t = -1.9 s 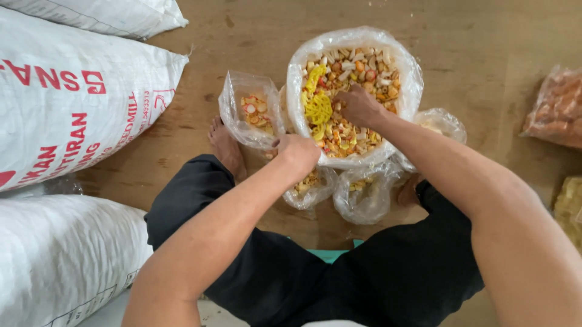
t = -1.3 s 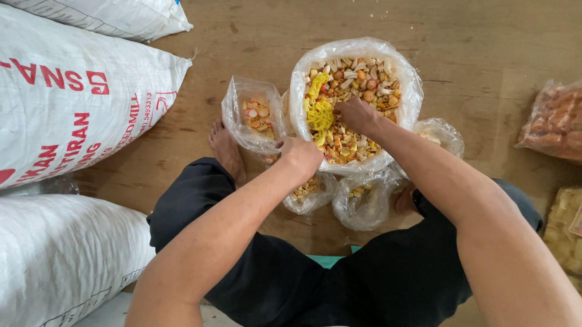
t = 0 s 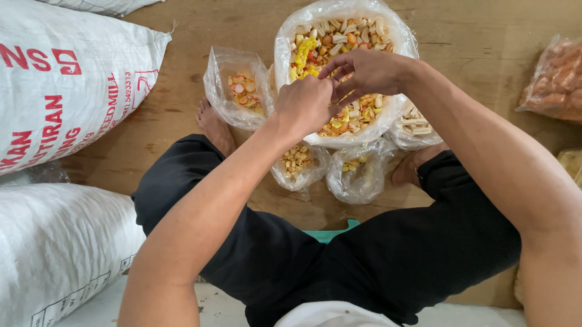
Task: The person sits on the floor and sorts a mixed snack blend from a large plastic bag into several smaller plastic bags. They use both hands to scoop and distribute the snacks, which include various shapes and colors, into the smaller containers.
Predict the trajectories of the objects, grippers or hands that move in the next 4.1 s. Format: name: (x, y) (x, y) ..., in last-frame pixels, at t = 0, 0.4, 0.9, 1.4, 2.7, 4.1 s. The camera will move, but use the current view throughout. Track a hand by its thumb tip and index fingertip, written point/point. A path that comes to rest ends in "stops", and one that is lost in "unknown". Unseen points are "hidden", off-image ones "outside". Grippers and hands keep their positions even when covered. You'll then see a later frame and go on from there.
left hand: (341, 108)/(326, 98) (303, 129)/(306, 136) (295, 132)/(295, 134) (336, 141)/(344, 124) (395, 98)/(392, 98) (330, 108)/(324, 102)
right hand: (337, 96)/(322, 84) (355, 101)/(349, 89) (380, 99)/(374, 98) (432, 108)/(436, 105) (423, 113)/(421, 89) (419, 117)/(424, 112)

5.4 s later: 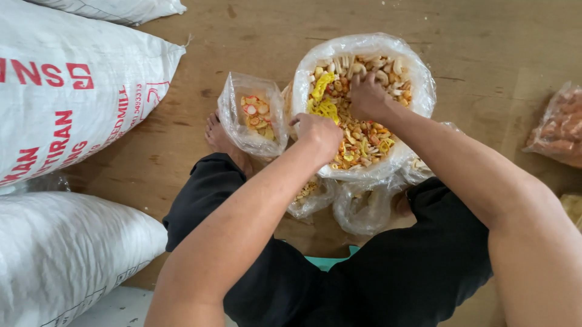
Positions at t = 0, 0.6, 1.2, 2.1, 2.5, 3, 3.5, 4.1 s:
left hand: (319, 141)/(319, 143) (338, 99)/(348, 84) (350, 136)/(359, 111) (323, 131)/(325, 125) (330, 126)/(334, 125) (335, 131)/(340, 128) (337, 136)/(341, 140) (324, 147)/(334, 137)
right hand: (357, 107)/(359, 80) (379, 160)/(360, 155) (399, 140)/(382, 133) (364, 138)/(364, 126) (361, 140)/(361, 131) (391, 200)/(389, 202) (388, 190)/(387, 181) (372, 149)/(368, 140)

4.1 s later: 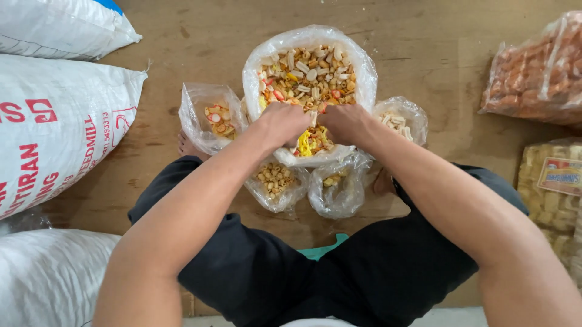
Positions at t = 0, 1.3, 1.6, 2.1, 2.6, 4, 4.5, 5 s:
left hand: (287, 140)/(295, 130) (302, 116)/(281, 104) (308, 119)/(292, 117) (274, 161)/(271, 146) (269, 169)/(269, 155) (281, 155)/(280, 148) (272, 160)/(278, 147) (283, 140)/(285, 135)
right hand: (331, 134)/(327, 127) (297, 108)/(304, 112) (302, 113)/(302, 114) (331, 118)/(329, 112) (341, 129)/(341, 127) (308, 111)/(309, 110) (305, 133)/(307, 130) (291, 127)/(301, 134)

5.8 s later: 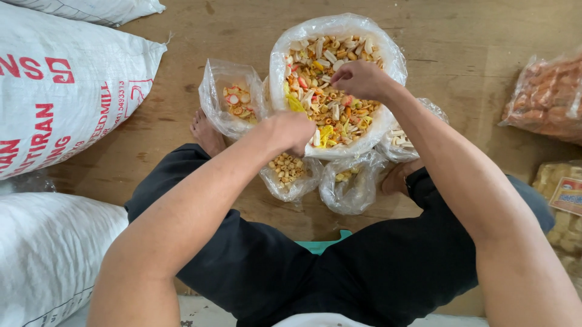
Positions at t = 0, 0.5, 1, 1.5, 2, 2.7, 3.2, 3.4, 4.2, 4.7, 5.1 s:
left hand: (295, 154)/(296, 144) (291, 154)/(292, 147) (291, 151)/(291, 145) (292, 151)/(293, 144) (291, 143)/(293, 140) (321, 126)/(317, 124) (296, 159)/(294, 147) (296, 155)/(297, 146) (314, 123)/(312, 119) (313, 132)/(315, 134) (312, 138)/(308, 132)
right hand: (333, 90)/(331, 86) (340, 100)/(337, 94) (340, 109)/(339, 101) (337, 113)/(341, 114) (345, 118)/(342, 116) (332, 120)/(320, 110) (346, 118)/(348, 119) (345, 120)/(346, 123) (326, 113)/(329, 120) (326, 124)/(328, 132) (340, 102)/(342, 107)

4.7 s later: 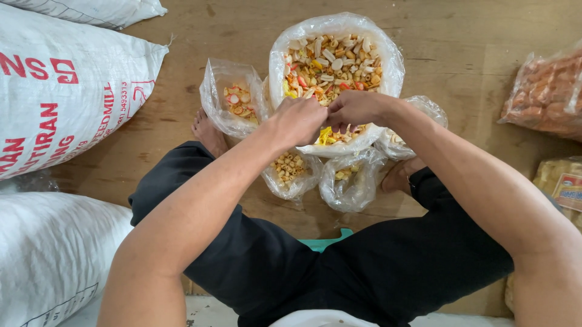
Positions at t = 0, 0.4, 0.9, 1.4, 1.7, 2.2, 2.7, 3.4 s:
left hand: (312, 131)/(314, 133) (311, 137)/(307, 132) (293, 150)/(292, 145) (301, 118)/(303, 119) (333, 121)/(332, 119) (306, 158)/(299, 155) (294, 169)/(290, 168) (314, 144)/(303, 136)
right hand: (324, 122)/(326, 130) (338, 101)/(340, 106) (368, 99)/(367, 99) (329, 111)/(339, 110) (328, 113)/(330, 124) (360, 116)/(358, 101) (331, 100)/(332, 95) (319, 127)/(321, 124)

